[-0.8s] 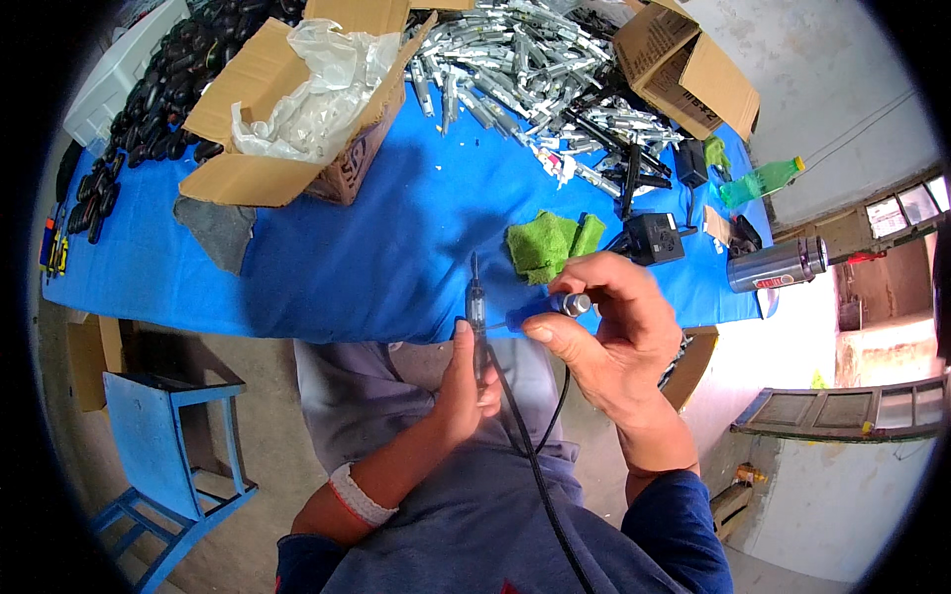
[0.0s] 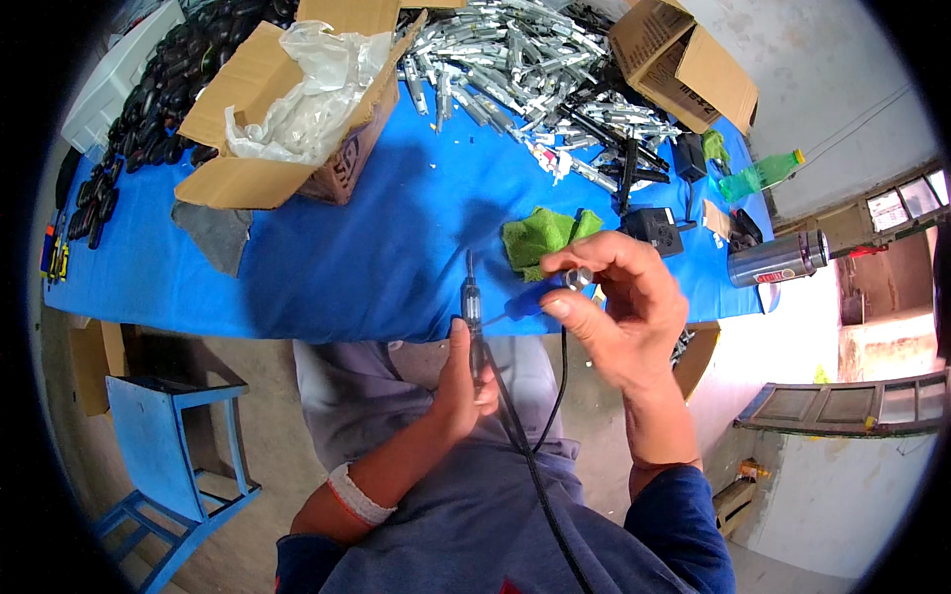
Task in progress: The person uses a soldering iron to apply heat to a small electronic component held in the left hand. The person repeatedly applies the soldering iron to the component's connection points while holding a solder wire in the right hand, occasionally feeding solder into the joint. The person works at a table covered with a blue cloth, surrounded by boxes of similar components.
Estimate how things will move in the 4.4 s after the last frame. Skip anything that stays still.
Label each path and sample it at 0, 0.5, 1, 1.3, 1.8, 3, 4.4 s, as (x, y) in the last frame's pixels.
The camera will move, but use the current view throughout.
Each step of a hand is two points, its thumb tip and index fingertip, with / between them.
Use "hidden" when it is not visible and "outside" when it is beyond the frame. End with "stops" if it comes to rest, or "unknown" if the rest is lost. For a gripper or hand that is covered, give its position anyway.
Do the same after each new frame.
right hand: (541, 309)/(562, 267) (526, 320)/(551, 270) (545, 310)/(556, 265) (561, 308)/(556, 266) (564, 299)/(572, 251) (562, 285)/(583, 252) (584, 292)/(576, 253)

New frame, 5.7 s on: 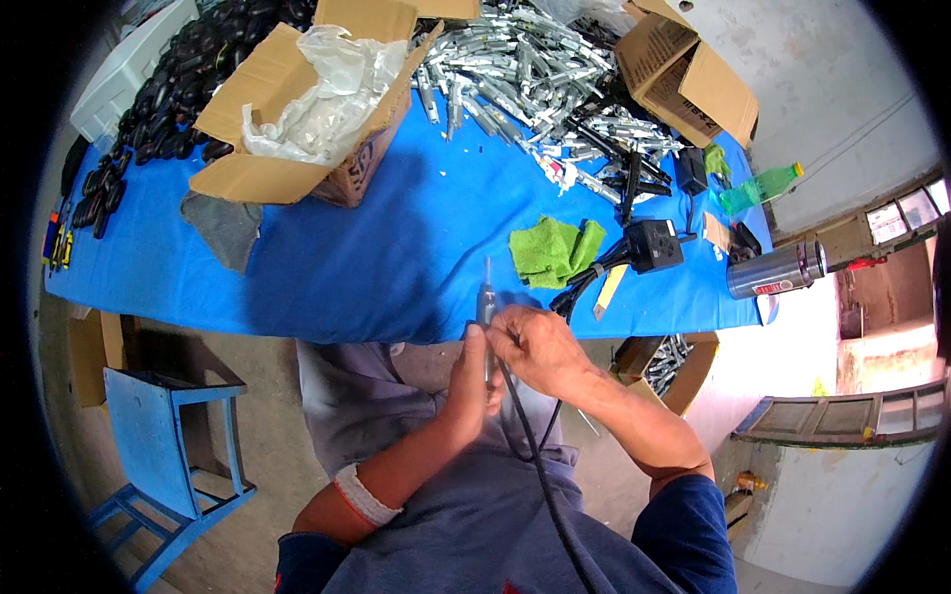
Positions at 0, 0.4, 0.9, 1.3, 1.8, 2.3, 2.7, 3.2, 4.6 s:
blue-handled screwdriver: (581, 413) (582, 414) (585, 396) (634, 315) (593, 316) (589, 316) (586, 315) (586, 314) (567, 308)
right hand: (497, 334)/(502, 334) (501, 341)/(506, 339) (536, 301)/(531, 298) (734, 283)/(714, 259) (688, 289)/(664, 265) unknown

